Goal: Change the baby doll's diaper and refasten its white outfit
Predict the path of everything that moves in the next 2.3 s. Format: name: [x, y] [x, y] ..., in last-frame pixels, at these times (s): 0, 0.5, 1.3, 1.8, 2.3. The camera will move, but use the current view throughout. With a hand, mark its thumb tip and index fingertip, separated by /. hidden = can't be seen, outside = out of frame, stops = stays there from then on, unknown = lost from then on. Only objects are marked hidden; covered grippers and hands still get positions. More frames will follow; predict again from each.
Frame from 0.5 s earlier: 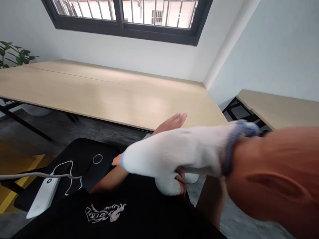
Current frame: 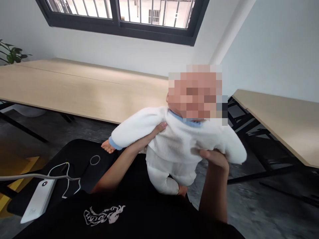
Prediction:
baby doll in white outfit: [182, 139] [171, 116] [165, 106] stops
left hand: [167, 121]/[166, 118] [148, 89]/[154, 95] [156, 92]/[160, 97] [159, 94]/[160, 100] [159, 94]/[159, 100]
right hand: [200, 139]/[191, 134] [187, 107]/[182, 101] [172, 96]/[170, 96] unknown

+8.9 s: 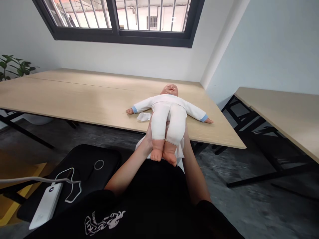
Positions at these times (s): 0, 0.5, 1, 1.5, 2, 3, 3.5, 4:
white printed diaper: hidden [167, 132] [168, 131] [165, 136] [165, 136] [165, 117] [168, 119] [171, 121]

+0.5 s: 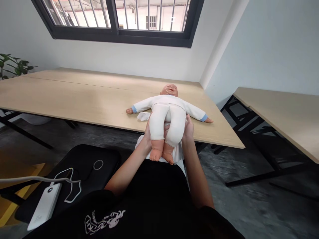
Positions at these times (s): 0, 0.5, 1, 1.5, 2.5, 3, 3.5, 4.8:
white printed diaper: [167, 131] [168, 131] [166, 136] [166, 136] [166, 117] [169, 119] stops
right hand: [188, 111]/[172, 111] [193, 113]/[191, 121] [172, 134]/[185, 125] [182, 138]/[183, 123] [166, 99]/[169, 104] unknown

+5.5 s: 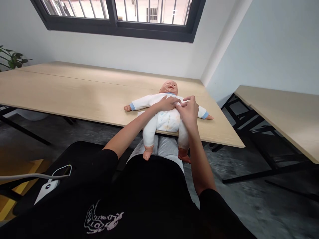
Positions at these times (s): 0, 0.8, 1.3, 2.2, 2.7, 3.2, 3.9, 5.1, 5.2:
white printed diaper: [167, 119] [165, 119] [163, 119] [164, 116] [164, 116] [164, 116] [164, 116] [161, 115] [165, 116]
left hand: [175, 106]/[182, 106] [175, 104]/[179, 104] [170, 103]/[175, 103] [160, 112]/[161, 108] [156, 109]/[155, 105] [154, 114]/[151, 112] unknown
right hand: [178, 106]/[184, 101] [171, 106]/[171, 104] [167, 112]/[168, 103] [171, 112]/[171, 107] [171, 113]/[171, 107] [171, 113]/[171, 108] [171, 113]/[171, 108] [165, 108]/[164, 103] [153, 108]/[151, 105]

